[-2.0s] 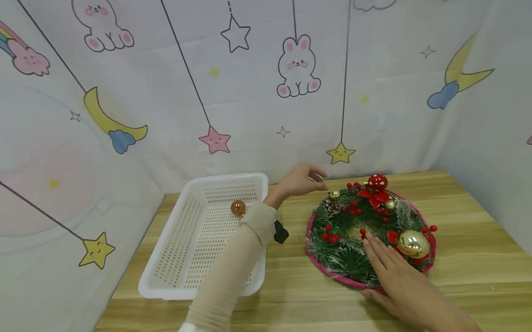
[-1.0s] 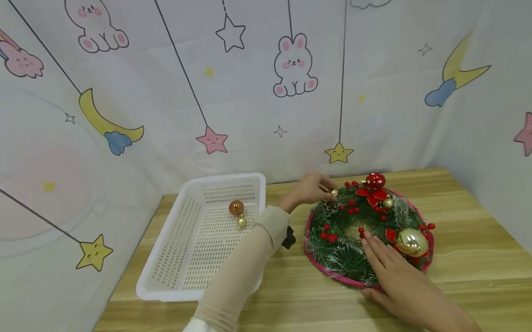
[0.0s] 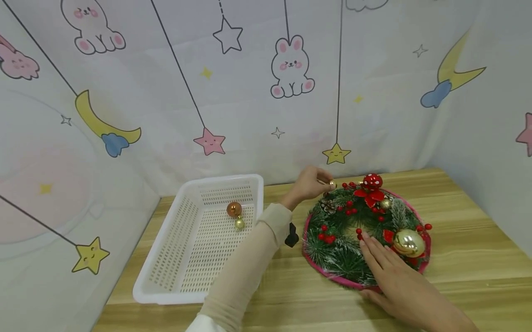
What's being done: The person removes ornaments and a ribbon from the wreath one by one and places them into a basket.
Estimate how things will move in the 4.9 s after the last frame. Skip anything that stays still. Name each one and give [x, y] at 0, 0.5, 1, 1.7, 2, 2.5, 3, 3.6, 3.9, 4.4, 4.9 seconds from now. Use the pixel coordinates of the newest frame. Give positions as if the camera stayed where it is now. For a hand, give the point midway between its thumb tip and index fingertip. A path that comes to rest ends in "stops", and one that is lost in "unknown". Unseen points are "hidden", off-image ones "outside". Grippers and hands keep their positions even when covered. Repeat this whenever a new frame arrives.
small shiny gold ball ornament: [332, 184] [327, 179] [326, 179] [312, 179] [309, 173] [303, 166] [298, 169] [280, 177] [263, 184] [239, 192] [218, 196]
left hand: [329, 183] [324, 178] [325, 180] [311, 180] [307, 173] [300, 164] [296, 168] [277, 177] [262, 183] [238, 192] [217, 195]

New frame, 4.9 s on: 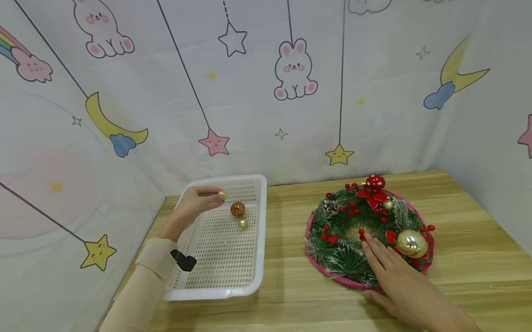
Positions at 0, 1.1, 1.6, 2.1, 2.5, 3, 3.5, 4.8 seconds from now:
small shiny gold ball ornament: [222, 196] [216, 205] [218, 209] stops
left hand: [221, 195] [214, 204] [217, 207] [217, 206] [216, 197] [226, 185] [252, 170] [320, 166]

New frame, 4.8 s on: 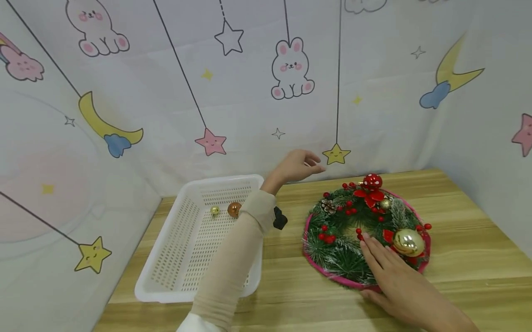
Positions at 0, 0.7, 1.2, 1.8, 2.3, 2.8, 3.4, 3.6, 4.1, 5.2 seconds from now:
red polka-dot ball ornament: [372, 182] [372, 182] [372, 182] [374, 183] [367, 178] [350, 171] [341, 176] [336, 175] [327, 166] [293, 168]
left hand: [317, 165] [344, 169] [363, 175] [370, 181] [361, 174] [346, 170] [336, 174] [331, 174] [322, 167] [291, 168]

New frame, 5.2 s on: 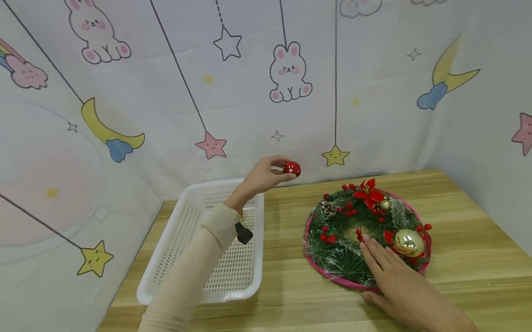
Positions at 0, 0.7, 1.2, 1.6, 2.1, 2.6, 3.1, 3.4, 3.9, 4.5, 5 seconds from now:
red polka-dot ball ornament: [292, 170] [261, 177] [238, 187] [230, 199] [225, 213] [222, 223] stops
left hand: [289, 169] [259, 178] [236, 188] [228, 200] [222, 213] [219, 223] [219, 226] [219, 226] [222, 208] [261, 186] [297, 181]

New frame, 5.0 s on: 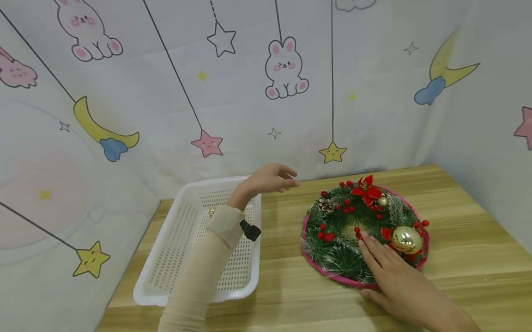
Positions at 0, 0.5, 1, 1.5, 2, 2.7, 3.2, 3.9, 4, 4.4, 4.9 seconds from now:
small matte gold ball ornament: [382, 201] [382, 201] [376, 198] [351, 188] [339, 193] stops
left hand: [294, 179] [321, 187] [315, 203] [303, 216] [307, 235] [318, 198] [327, 186] [336, 191] stops

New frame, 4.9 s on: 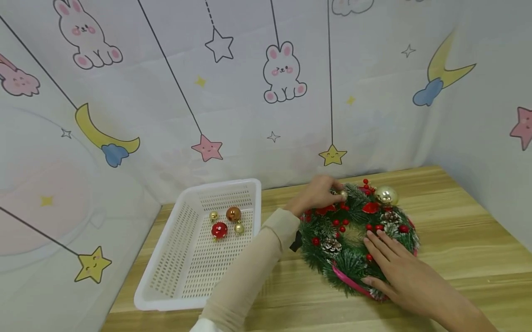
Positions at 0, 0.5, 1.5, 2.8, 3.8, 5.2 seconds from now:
small matte gold ball ornament: [343, 196] [342, 197] [336, 189] [263, 193] [235, 214] [248, 241]
left hand: [340, 194] [338, 198] [333, 189] [259, 192] [231, 215] [237, 234]

